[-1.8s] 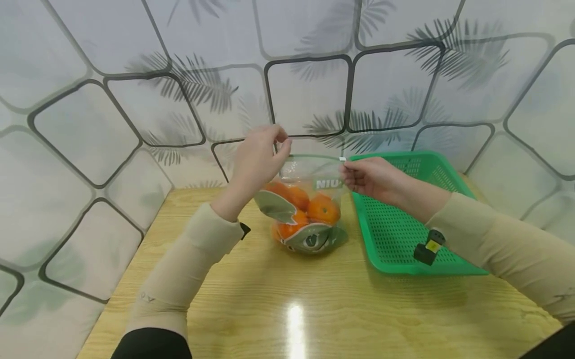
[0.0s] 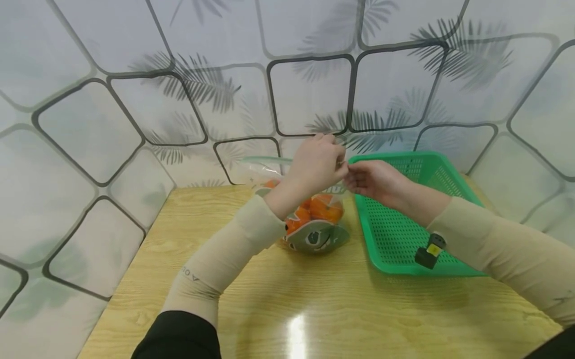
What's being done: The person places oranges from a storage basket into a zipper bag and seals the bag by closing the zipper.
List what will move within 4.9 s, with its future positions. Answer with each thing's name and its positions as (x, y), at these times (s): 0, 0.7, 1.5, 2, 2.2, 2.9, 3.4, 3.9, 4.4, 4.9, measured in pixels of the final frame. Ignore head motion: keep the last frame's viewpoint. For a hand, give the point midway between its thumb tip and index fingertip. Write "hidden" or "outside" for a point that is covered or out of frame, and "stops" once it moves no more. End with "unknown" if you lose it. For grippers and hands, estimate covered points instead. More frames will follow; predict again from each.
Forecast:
left hand: (338, 165) (323, 166) (310, 165) (302, 161) (298, 160) (287, 161) (274, 162) (267, 163) (260, 161) (252, 164)
right hand: (347, 168) (349, 166) (353, 159) (356, 156) stops

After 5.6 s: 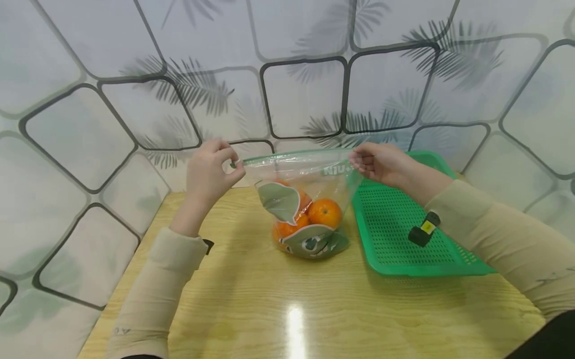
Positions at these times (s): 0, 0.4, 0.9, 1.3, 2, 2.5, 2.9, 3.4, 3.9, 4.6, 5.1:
clear dinosaur-print zipper bag of oranges: (305, 205) (306, 205) (305, 204) (305, 203) (305, 203) (306, 204) (307, 216) stops
left hand: (237, 165) (237, 162) (238, 159) (242, 160) (265, 176) (271, 179) (268, 188) (273, 190) (276, 200) (300, 202) (307, 213)
right hand: (351, 152) (351, 150) (344, 155) (334, 180) (335, 179) (333, 178) (334, 185) (334, 185) (344, 178) (325, 200) (319, 201)

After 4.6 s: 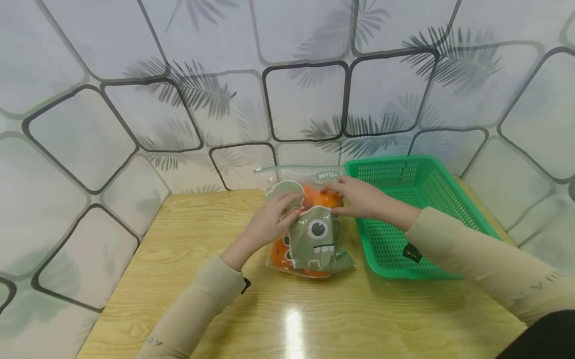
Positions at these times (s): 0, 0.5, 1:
left hand: (300, 204) (308, 215) unknown

